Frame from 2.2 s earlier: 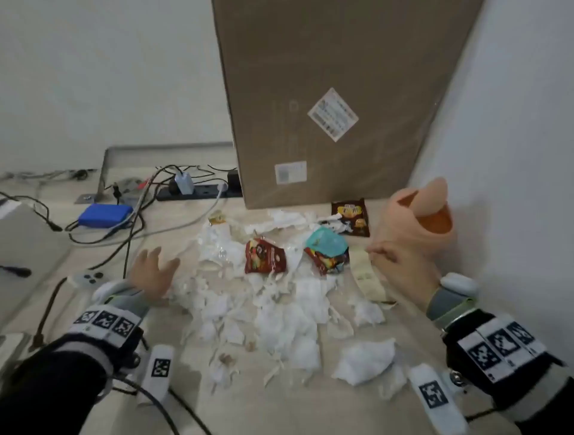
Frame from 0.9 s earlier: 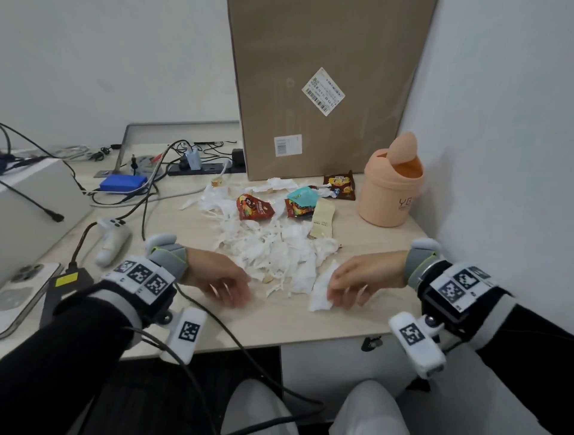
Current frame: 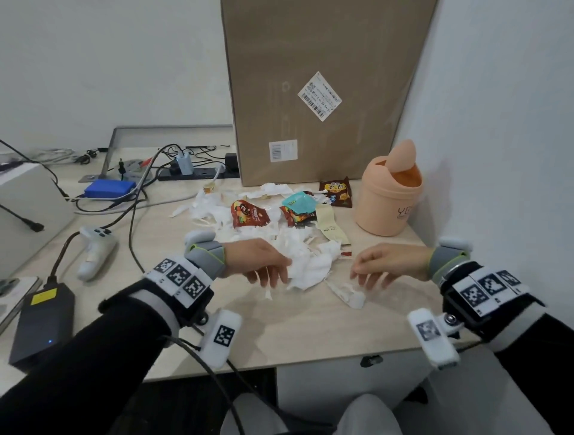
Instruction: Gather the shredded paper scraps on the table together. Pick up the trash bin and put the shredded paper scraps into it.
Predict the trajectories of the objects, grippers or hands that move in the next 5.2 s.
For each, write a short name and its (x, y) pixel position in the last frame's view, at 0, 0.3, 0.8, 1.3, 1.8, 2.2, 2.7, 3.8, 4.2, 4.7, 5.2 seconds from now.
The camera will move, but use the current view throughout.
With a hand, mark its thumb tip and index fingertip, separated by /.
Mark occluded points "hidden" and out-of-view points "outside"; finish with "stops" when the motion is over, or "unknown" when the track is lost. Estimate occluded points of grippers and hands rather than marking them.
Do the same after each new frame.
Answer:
peach swing-lid trash bin: (387, 197) (387, 197) (387, 197) (387, 197) (387, 197) (381, 196) (386, 197) (301, 167) (277, 166) (266, 177) (264, 176)
pile of white shredded paper scraps: (291, 249) (288, 243) (278, 249) (284, 268) (291, 277) (297, 275) (307, 284) (307, 284) (307, 284) (298, 284) (300, 279)
teal wrapper: (299, 203) (299, 203) (299, 203) (306, 212) (311, 222) stops
dark brown snack bag: (335, 192) (335, 192) (324, 186) (319, 185) (305, 186) (330, 204) stops
pale yellow paper strip: (330, 224) (330, 224) (330, 224) (330, 224) (330, 224) (330, 224) (330, 224) (330, 224) (362, 258) (333, 242) hidden
left hand: (290, 260)/(285, 280) (303, 273)/(302, 284) (219, 185)/(220, 191) (237, 204)/(231, 199) (253, 191)/(250, 188) (244, 190)/(254, 191) (268, 205)/(270, 200) (334, 198)/(269, 148) (309, 196)/(244, 151) (291, 201)/(232, 164) (284, 199)/(231, 161)
right hand: (354, 269)/(351, 279) (321, 265)/(314, 269) (319, 189)/(319, 194) (301, 205)/(309, 198) (309, 190)/(305, 180) (388, 182)/(389, 175) (401, 189)/(395, 194) (367, 196)/(370, 174) (338, 275)/(366, 251) (325, 271)/(337, 255) (344, 229)/(339, 230)

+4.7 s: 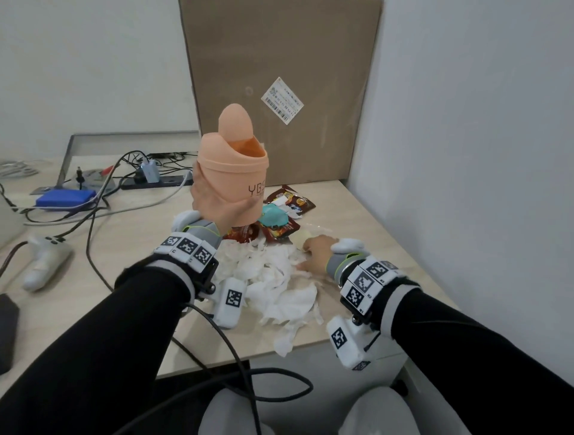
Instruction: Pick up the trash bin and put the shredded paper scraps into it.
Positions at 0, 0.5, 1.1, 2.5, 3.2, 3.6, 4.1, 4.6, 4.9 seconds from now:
peach swing-lid trash bin: (233, 176) (231, 175) (226, 174) (239, 170) (245, 172) (248, 172) (247, 165) (245, 161) (242, 154)
dark red snack bag: (283, 230) (276, 214) (290, 200) hidden hidden hidden hidden hidden hidden
pale yellow paper strip: (303, 237) hidden hidden (263, 135) hidden hidden hidden hidden hidden
clear plastic bag: hidden hidden (289, 171) (264, 178) (265, 181) (270, 183) (267, 173) (268, 159) (266, 146)
left hand: (257, 194)/(197, 161) (251, 194)/(195, 159) (243, 191)/(187, 157) (245, 180)/(207, 156) (264, 192)/(218, 156) (262, 193)/(218, 153) (260, 180)/(213, 147) (265, 179)/(216, 141) (262, 169)/(209, 136)
right hand: (297, 264)/(308, 249) (312, 221)/(307, 224) (335, 137)/(325, 146) (270, 147)/(264, 154) (264, 161)/(262, 171) (265, 157)/(263, 163) (269, 147)/(265, 146) (262, 109)/(257, 146) (280, 107)/(279, 122)

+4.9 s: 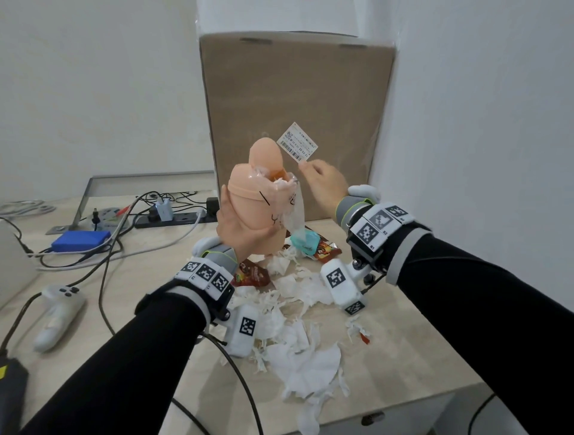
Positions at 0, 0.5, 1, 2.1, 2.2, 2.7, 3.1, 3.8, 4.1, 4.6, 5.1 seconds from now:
peach swing-lid trash bin: (259, 202) (266, 202) (275, 203) (271, 210) (272, 210) (291, 212) (279, 212) (272, 217) (271, 204) (253, 207) (242, 229)
pile of white shredded paper scraps: (291, 334) (291, 334) (291, 334) (291, 334) (291, 334) (291, 334) (291, 334) (291, 334) (291, 334) (291, 334) (276, 335)
clear plastic bag: (285, 197) (289, 187) (297, 183) (290, 185) (288, 184) (309, 204) (298, 192) hidden hidden hidden hidden
left hand: (282, 223)/(227, 185) (289, 223)/(232, 186) (294, 230)/(242, 184) (290, 234)/(236, 192) (292, 234)/(237, 191) (301, 250)/(258, 187) (292, 242)/(238, 189) (288, 249)/(238, 190) (290, 234)/(236, 181) (272, 233)/(206, 188) (266, 256)/(193, 207)
right hand: (301, 161)/(298, 173) (299, 177)/(294, 189) (310, 183)/(301, 172) (291, 204)/(306, 185) (290, 198)/(300, 181) (300, 201)/(303, 215) (325, 184)/(311, 178) (274, 196)/(303, 210) (265, 215)/(282, 206) (310, 192)/(307, 207) (304, 376)/(298, 385)

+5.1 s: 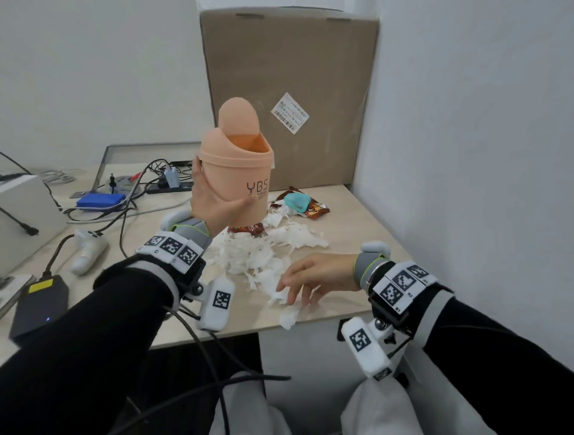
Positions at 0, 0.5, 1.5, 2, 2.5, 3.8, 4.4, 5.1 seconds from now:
peach swing-lid trash bin: (236, 172) (228, 183) (222, 173) (209, 173) (195, 173) (208, 182) (240, 180) (243, 180)
pile of white shredded paper scraps: (265, 260) (254, 252) (270, 249) (262, 248) (257, 233) (251, 233) (277, 233) (277, 233)
left hand: (255, 192)/(196, 156) (247, 200)/(188, 164) (241, 186)/(190, 160) unknown
right hand: (284, 282)/(280, 291) (273, 250)/(269, 251) (348, 224)/(346, 225) (303, 232)/(303, 236) (217, 266)/(206, 266) (269, 213)/(263, 214) (254, 153)/(256, 156) (259, 155)/(273, 158)

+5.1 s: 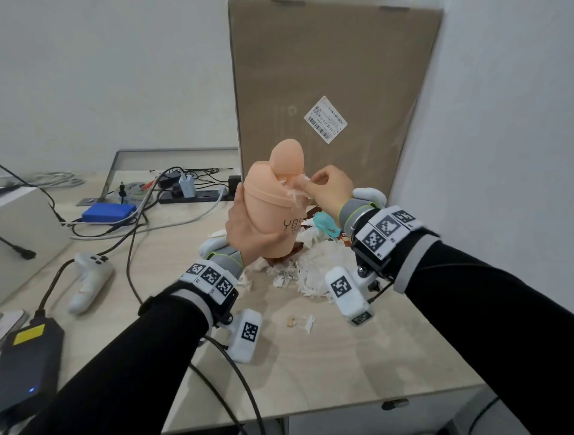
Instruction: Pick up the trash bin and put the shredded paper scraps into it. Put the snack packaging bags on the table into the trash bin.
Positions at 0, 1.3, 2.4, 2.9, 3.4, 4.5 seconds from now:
peach swing-lid trash bin: (274, 204) (245, 210) (237, 215) (234, 213) (243, 214) (288, 225)
pile of white shredded paper scraps: (312, 266) (312, 266) (301, 279) (319, 265) (309, 268) (317, 295)
left hand: (291, 231)/(241, 185) (265, 235)/(211, 204) (258, 237)/(204, 210) (255, 235)/(197, 210) (262, 239)/(201, 204) (287, 263)/(257, 203)
right hand: (295, 177)/(311, 180) (333, 220)/(325, 263) (308, 257)/(296, 262) (350, 248)/(353, 262) (314, 272)/(321, 247) (312, 222)/(298, 217)

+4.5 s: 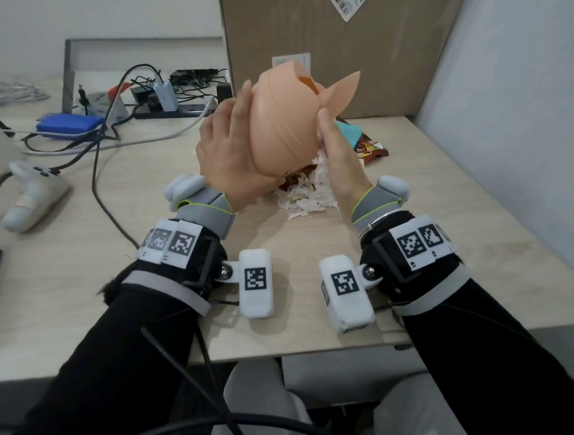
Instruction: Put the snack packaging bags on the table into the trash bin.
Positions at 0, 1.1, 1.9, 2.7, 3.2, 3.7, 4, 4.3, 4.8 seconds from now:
peach swing-lid trash bin: (285, 120) (285, 116) (244, 101) (254, 105) (277, 113) (294, 122) stops
pile of white shredded paper scraps: (309, 193) (309, 193) (328, 187) (311, 182) (331, 192) stops
left hand: (283, 174)/(241, 87) (286, 171)/(234, 88) (275, 146)/(187, 83) (271, 155)/(198, 84) (281, 167)/(227, 84) (297, 181)/(251, 91) stops
right hand: (318, 111)/(299, 108) (369, 105)/(328, 122) (374, 161)/(376, 163) (331, 181)/(323, 171) (348, 130)/(355, 116) (325, 120)/(305, 134) (334, 129)/(342, 118) (340, 129)/(349, 117) (342, 132)/(320, 146)

